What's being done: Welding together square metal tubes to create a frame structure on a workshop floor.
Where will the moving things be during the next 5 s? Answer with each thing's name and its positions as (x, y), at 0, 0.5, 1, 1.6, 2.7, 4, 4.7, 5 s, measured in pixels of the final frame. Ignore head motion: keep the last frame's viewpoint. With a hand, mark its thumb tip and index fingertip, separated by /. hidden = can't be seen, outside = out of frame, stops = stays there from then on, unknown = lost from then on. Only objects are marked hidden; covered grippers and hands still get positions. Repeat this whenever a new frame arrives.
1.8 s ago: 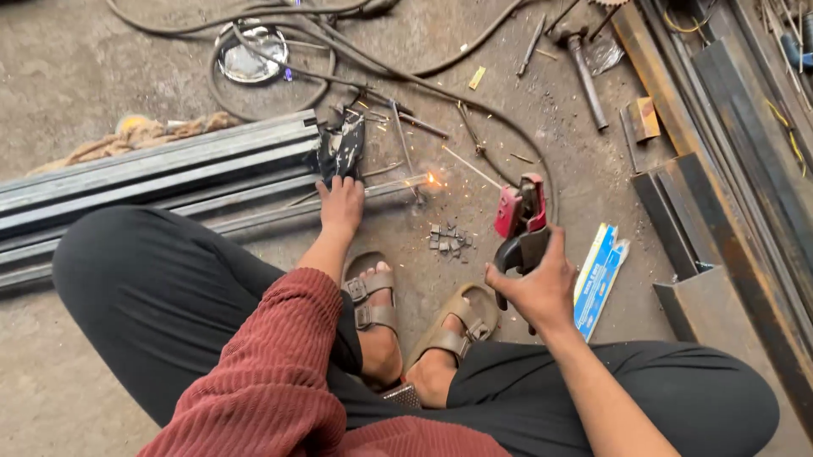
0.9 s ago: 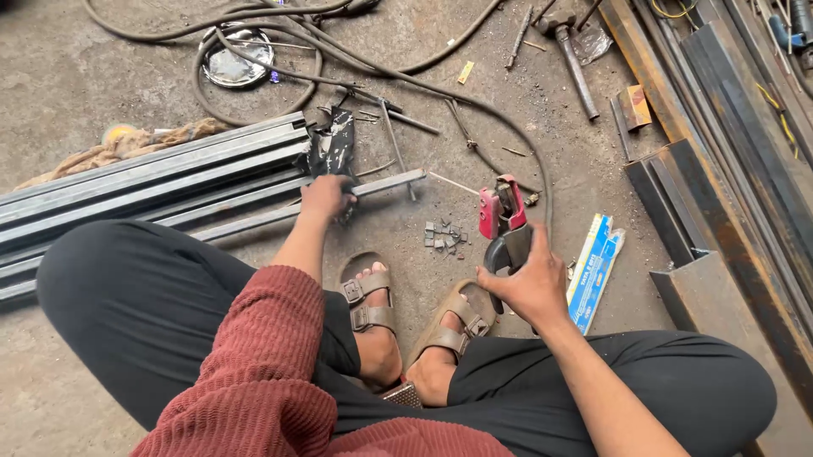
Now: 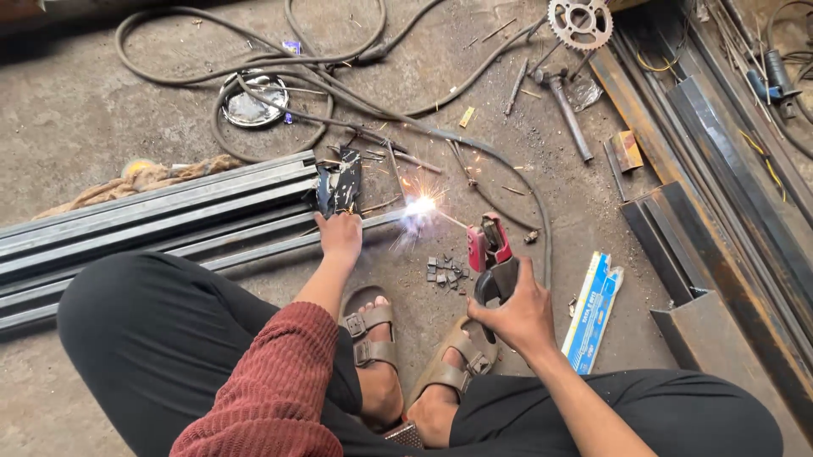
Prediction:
red and black electrode holder: (495, 263) (498, 260) (494, 259) (494, 259) (497, 260) (493, 259) (502, 253) (528, 242)
right hand: (470, 302)/(509, 267) (470, 297)/(510, 260) (471, 296)/(510, 257) (470, 300)/(502, 262) (470, 296)/(507, 255) (469, 297)/(508, 254) (471, 293)/(510, 253) (488, 269)/(541, 238)

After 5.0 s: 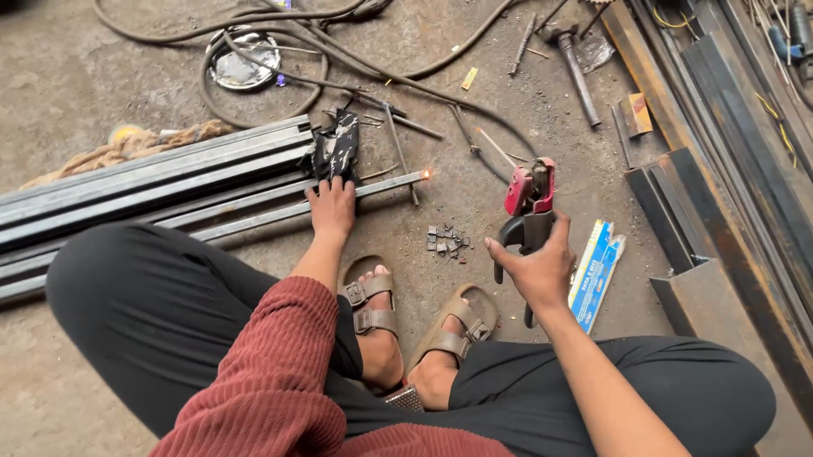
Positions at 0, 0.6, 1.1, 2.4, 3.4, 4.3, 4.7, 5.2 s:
red and black electrode holder: (531, 216) (496, 198) (533, 217) (527, 202) (552, 220) stops
long square metal tube: (241, 223) (236, 231) (78, 269) (270, 228) (375, 252) (120, 205) (224, 221) (256, 241)
black cloth with white pattern: (334, 146) (334, 146) (350, 154) (254, 204) (255, 255) hidden hidden (102, 284)
left hand: (348, 196)/(349, 191) (362, 204)/(356, 195) (245, 182)/(244, 179) (277, 230)/(283, 213) (254, 260)/(251, 245) unknown
right hand: (489, 243)/(545, 211) (498, 229)/(512, 186) (523, 240)/(540, 204) (525, 235)/(541, 198) (575, 134)/(553, 134) (340, 222)/(339, 161) (350, 156)/(349, 143) (346, 209)/(335, 206)

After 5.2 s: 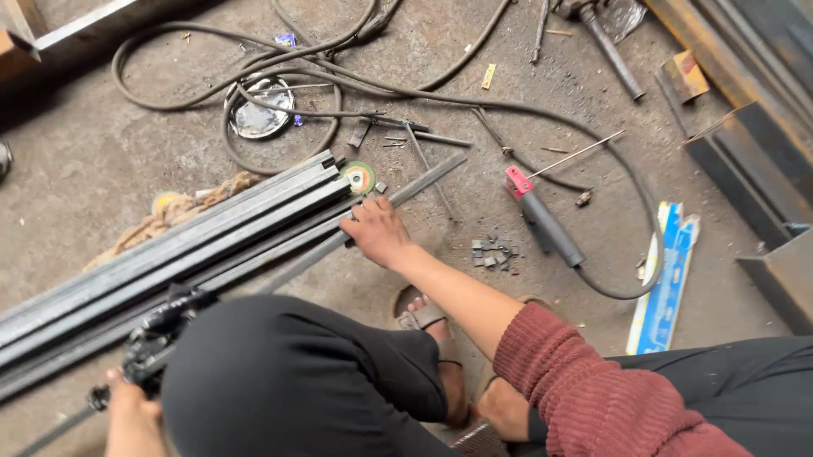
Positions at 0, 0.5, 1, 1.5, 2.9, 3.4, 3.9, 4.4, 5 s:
long square metal tube: (273, 284) (299, 289) (269, 283) stops
black cloth with white pattern: (159, 340) (72, 403) (281, 119) (337, 175) (352, 139) (283, 162) (348, 160) (358, 180) (360, 175)
thin dark metal rod: (391, 205) (391, 205) (391, 205) (366, 222) (379, 200) (338, 187) (364, 188) (372, 220) (373, 203)
left hand: (114, 366)/(139, 360) (69, 311)/(77, 299) (283, 170)/(276, 105) (312, 183)/(317, 170) (334, 108)/(344, 107) (255, 122)/(257, 131) (335, 122)/(341, 133) (353, 139)/(358, 152) (361, 140)/(363, 151)
right hand: (361, 230)/(350, 230) (375, 242)/(369, 235) (432, 223)/(434, 214) (395, 184)/(395, 187) (368, 188)/(363, 187) (489, 194)/(486, 186) (488, 214)/(488, 202) (475, 191)/(482, 191) (477, 173)/(476, 179)

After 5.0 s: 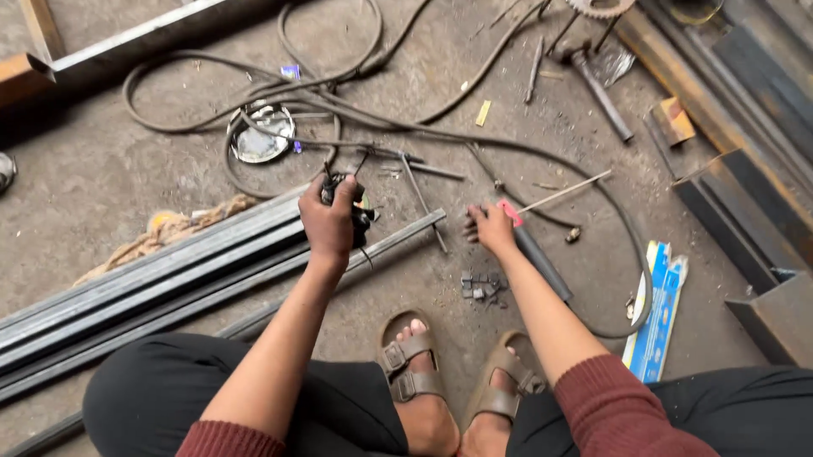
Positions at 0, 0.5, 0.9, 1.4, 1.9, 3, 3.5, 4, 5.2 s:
thin dark metal rod: (357, 241) (349, 237) (348, 225) stops
right hand: (469, 208)/(468, 214) (437, 209)/(435, 202) (436, 210)/(431, 200) (437, 221)/(428, 206) (437, 222)/(429, 209) (445, 212)/(437, 203) (447, 211)/(441, 204) (444, 216)/(442, 206) (438, 226)/(433, 209)

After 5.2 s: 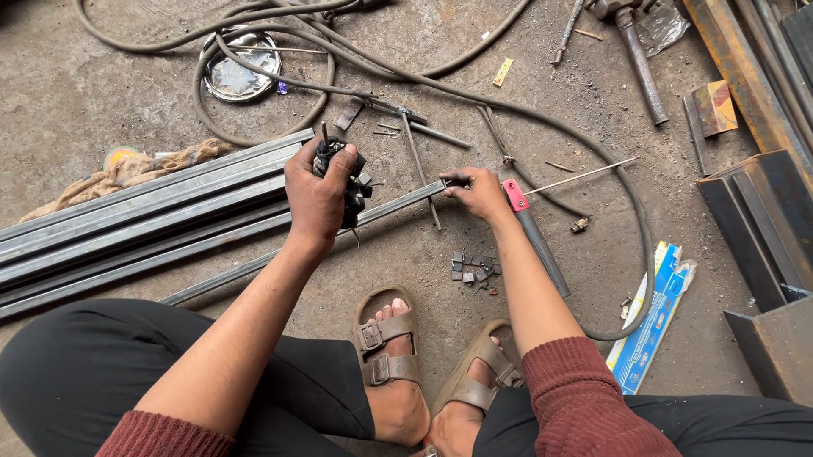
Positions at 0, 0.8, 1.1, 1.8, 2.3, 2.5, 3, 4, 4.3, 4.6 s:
black cloth with white pattern: (346, 182) (344, 183) (343, 183) (341, 184) (359, 171) (393, 137) (476, 103) (460, 109) stops
thin dark metal rod: (343, 190) (342, 191) (341, 191) (340, 191) (357, 178) (389, 137) (466, 107) (454, 112) stops
left hand: (351, 148)/(353, 161) (350, 150)/(351, 164) (349, 150)/(349, 163) (348, 151)/(348, 163) (370, 141)/(367, 155) (410, 107)/(402, 123) (493, 73)/(484, 85) (476, 83)/(466, 98) stops
right hand: (445, 195)/(442, 174) (447, 193)/(440, 175) (446, 194)/(439, 175) (444, 191)/(439, 178) (443, 183)/(439, 177) (443, 183)/(439, 176) (442, 181)/(456, 155) (445, 192)/(443, 176) (447, 191)/(444, 176) (479, 183)/(474, 167)

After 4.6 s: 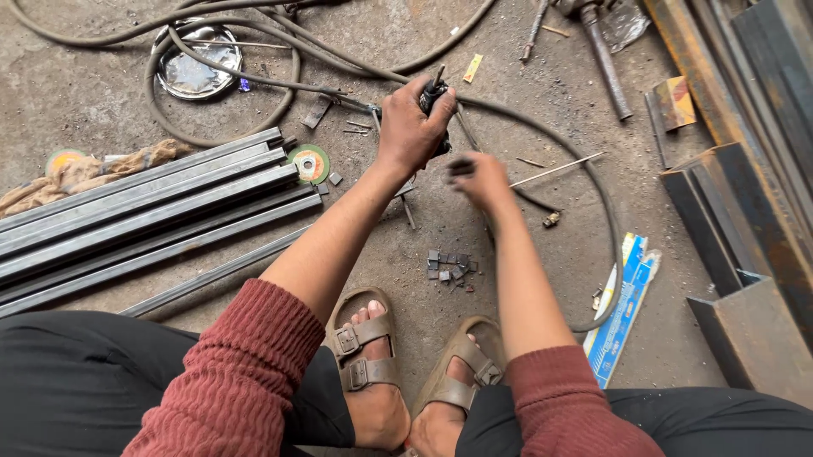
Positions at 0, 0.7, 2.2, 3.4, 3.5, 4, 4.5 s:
red and black electrode holder: (518, 227) (520, 214) (491, 312) (497, 314) (497, 314) (545, 306) (597, 263)
black cloth with white pattern: (434, 112) (434, 117) (439, 121) (440, 120) (439, 118) (435, 119) (408, 187)
left hand: (453, 89)/(444, 103) (449, 93)/(439, 100) (452, 97)/(443, 106) (459, 102)/(447, 109) (459, 101)/(448, 111) (450, 100)/(439, 105) (424, 187)/(419, 176)
right hand: (456, 182)/(451, 167) (518, 233)/(553, 209) (501, 328)/(521, 266) (501, 331)/(519, 266) (501, 330)/(520, 266) (547, 334)/(565, 271) (551, 262)/(602, 217)

